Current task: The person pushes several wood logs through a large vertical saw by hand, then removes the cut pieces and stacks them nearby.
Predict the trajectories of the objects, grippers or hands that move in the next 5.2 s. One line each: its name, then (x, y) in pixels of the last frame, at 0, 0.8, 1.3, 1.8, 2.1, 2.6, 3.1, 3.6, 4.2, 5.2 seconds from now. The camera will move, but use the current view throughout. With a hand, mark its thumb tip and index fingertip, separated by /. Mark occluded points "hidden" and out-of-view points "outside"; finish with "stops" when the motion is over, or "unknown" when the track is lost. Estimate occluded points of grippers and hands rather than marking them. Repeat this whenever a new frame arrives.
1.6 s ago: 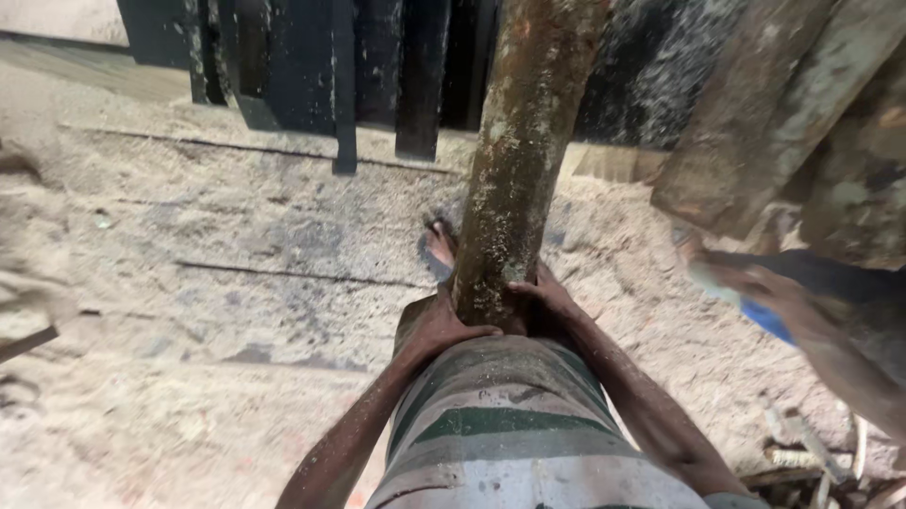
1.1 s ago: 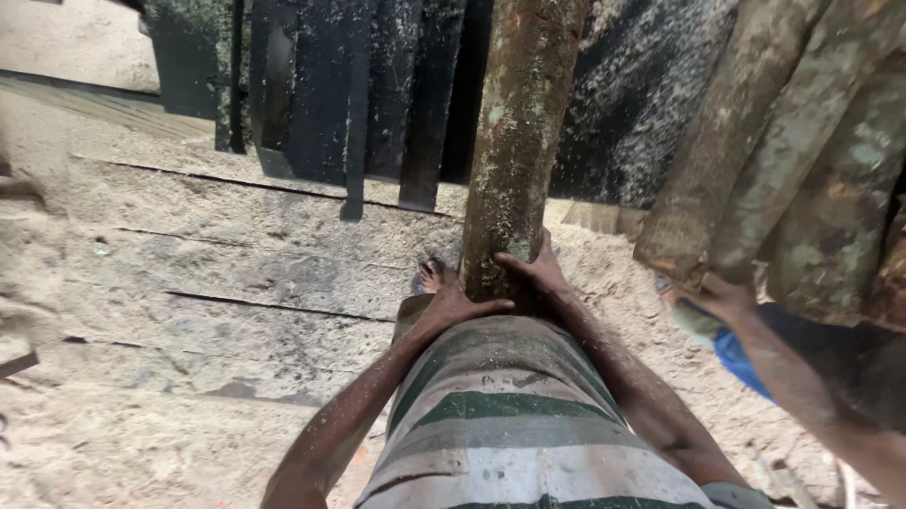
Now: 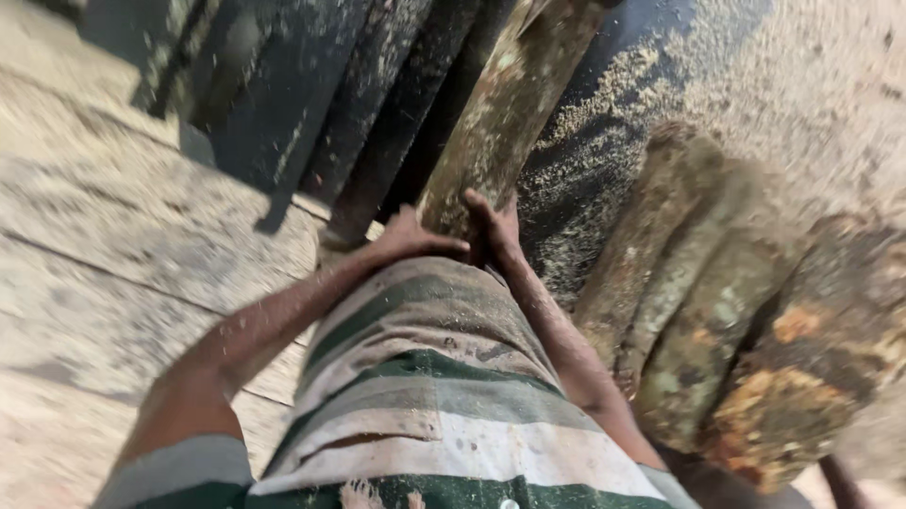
bark-covered wood log: (503, 120) (515, 91) (527, 32) (553, 2) (550, 16) (587, 21) (546, 123) (498, 290) (429, 332) (472, 241)
left hand: (462, 250)/(418, 211) (462, 200)/(428, 145) (443, 150)/(451, 108) (482, 96)/(486, 66) (480, 125)/(455, 90) (330, 327)/(322, 322) (320, 339)/(308, 323) (453, 390)/(432, 342) (357, 369)/(377, 368) (460, 288)/(417, 237)
right hand: (471, 196)/(496, 181) (520, 150)/(536, 153) (534, 103)/(554, 104) (573, 44)/(577, 50) (585, 29)/(593, 37) (624, 23)/(669, 14) (469, 294)/(457, 284) (509, 322)/(485, 340) (400, 410)/(434, 378) (470, 265)/(494, 255)

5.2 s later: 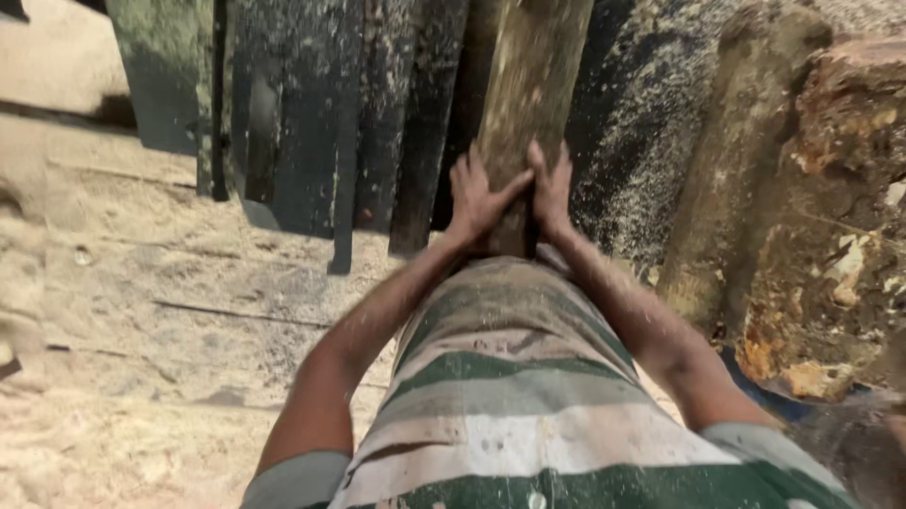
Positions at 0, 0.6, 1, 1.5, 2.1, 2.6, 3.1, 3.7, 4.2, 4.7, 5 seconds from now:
bark-covered wood log: (527, 113) (530, 73) (549, 15) outside outside outside (592, 177) (452, 213) (431, 190) (417, 104) (425, 69)
flat dark metal guide bar: (429, 127) (429, 127) (429, 127) (429, 127) (422, 82) (404, 125) stops
left hand: (530, 181)/(470, 145) (509, 184)/(473, 122) (484, 142)/(486, 85) (494, 81)/(481, 54) (402, 201)/(399, 213) (408, 237)/(358, 242) (464, 313)/(453, 304) (394, 304)/(411, 297) (407, 315)/(390, 283) (451, 251)/(383, 187) (458, 213)/(399, 156)
right hand: (535, 153)/(561, 140) (539, 115)/(568, 102) (558, 77)/(586, 68) outside outside (427, 127)/(433, 113) (551, 189)/(642, 162) (419, 267)/(495, 221) (411, 221)/(488, 183) (404, 159)/(482, 134) (413, 112)/(478, 100)

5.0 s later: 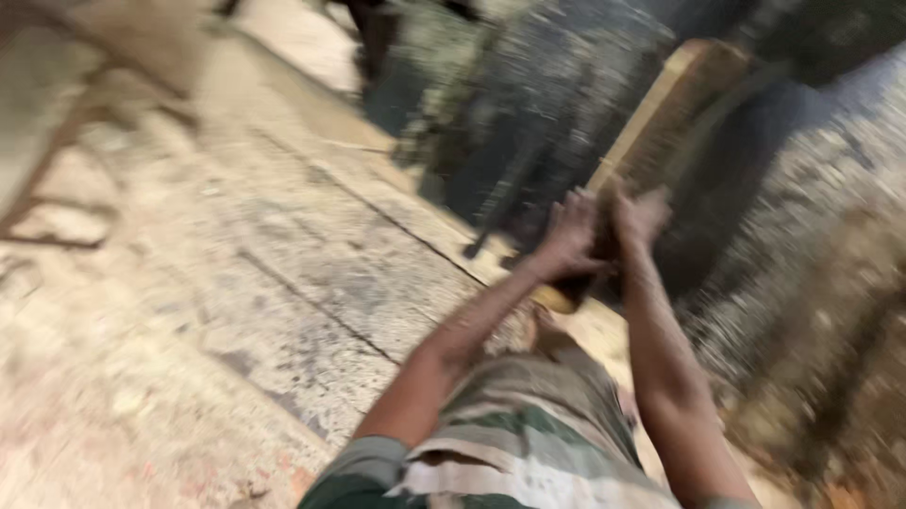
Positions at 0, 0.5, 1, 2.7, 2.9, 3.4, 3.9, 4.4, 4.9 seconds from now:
bark-covered wood log: (644, 148) hidden hidden (795, 59) (795, 59) hidden hidden hidden (796, 229)
left hand: (607, 266)/(585, 200) (624, 273)/(621, 259) (647, 249)/(650, 232) (625, 183)/(641, 168) (529, 308)/(520, 301) (482, 296)/(474, 298) (504, 315)/(488, 314) (486, 306)/(469, 308) (504, 306)/(490, 299)
right hand: (606, 177)/(655, 193) (503, 192)/(527, 195) (553, 178)/(562, 176) (650, 273)/(678, 251) (662, 269)/(684, 250) (683, 277)/(709, 258) (682, 265)/(709, 245) (743, 254)/(750, 247) (700, 252)/(768, 264)

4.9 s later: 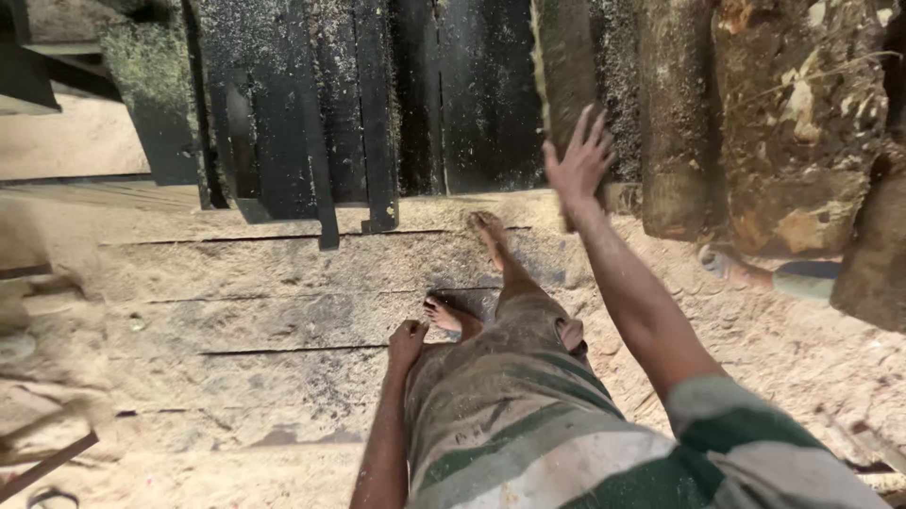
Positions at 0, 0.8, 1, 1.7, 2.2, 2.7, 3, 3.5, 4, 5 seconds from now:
bark-covered wood log: (569, 92) (456, 151) (450, 132) (437, 93) (429, 9) outside outside (534, 4) (488, 174) (380, 99)
left hand: (429, 319)/(419, 318) (477, 268)/(481, 269) (478, 245)/(475, 251) (468, 202)/(482, 209) (444, 84)/(454, 93) (443, 228)/(455, 239) (397, 281)/(404, 275) (390, 268)/(401, 256) (457, 318)/(469, 314) (393, 181)/(405, 191)
right hand: (534, 147)/(592, 111) (467, 224)/(486, 191) (460, 196)/(477, 163) (483, 214)/(474, 161) (467, 89)/(454, 26) outside (481, 90)/(478, 47) (555, 122)/(583, 91) (460, 275)/(506, 232) (470, 243)/(464, 211)

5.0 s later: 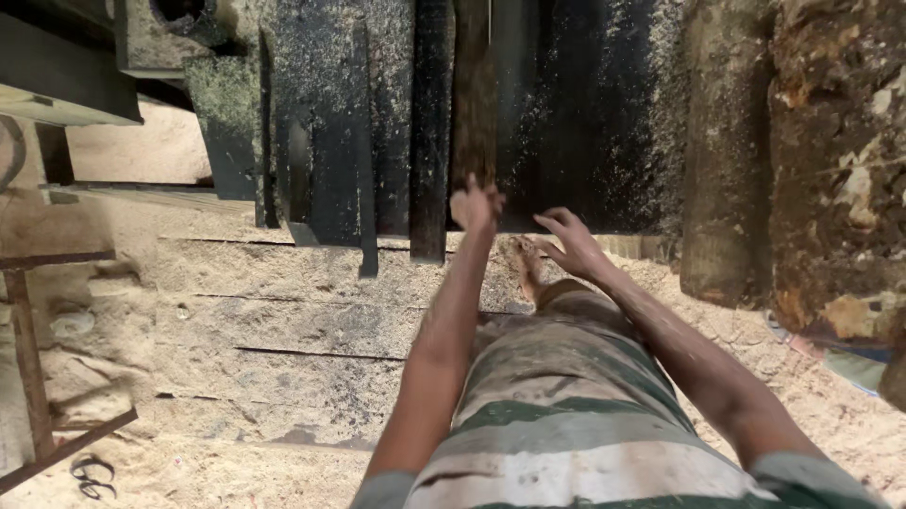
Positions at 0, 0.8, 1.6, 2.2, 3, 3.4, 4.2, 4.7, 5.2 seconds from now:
small dark oil brush: hidden hidden hidden outside (506, 112) (667, 149) (625, 160) (561, 207) (543, 232)
left hand: (472, 178)/(479, 189) (423, 301)/(417, 290) (309, 284)/(305, 288) (282, 320)/(294, 328) (309, 331)/(316, 332) (323, 340)/(326, 343) (316, 346)/(324, 349) (342, 318)/(339, 317) (338, 306)/(331, 311)
right hand: (540, 246)/(537, 215) (532, 212)/(537, 190) (304, 104)/(298, 83) outside (502, 159)/(497, 140) (646, 176)/(644, 163) (597, 179)/(592, 178) (572, 241)/(559, 240) (551, 253)/(540, 252)

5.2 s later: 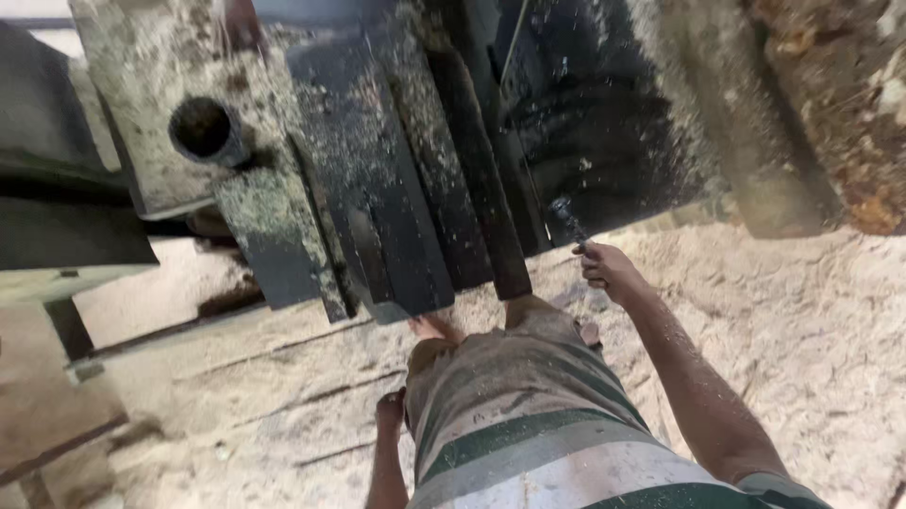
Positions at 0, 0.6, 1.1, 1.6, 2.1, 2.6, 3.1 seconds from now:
small dark oil brush: (569, 226) outside outside (508, 58) (470, 161) (280, 204) hidden
left hand: (405, 372)/(402, 379) (398, 344)/(401, 363) (397, 343)/(402, 353) (408, 359)/(415, 367) (418, 356)/(422, 361) (433, 445)/(440, 445) (402, 355)/(421, 347)
right hand: (586, 243)/(574, 246) outside outside outside (486, 154)/(477, 180) (298, 194)/(313, 224) (592, 248)/(582, 249)

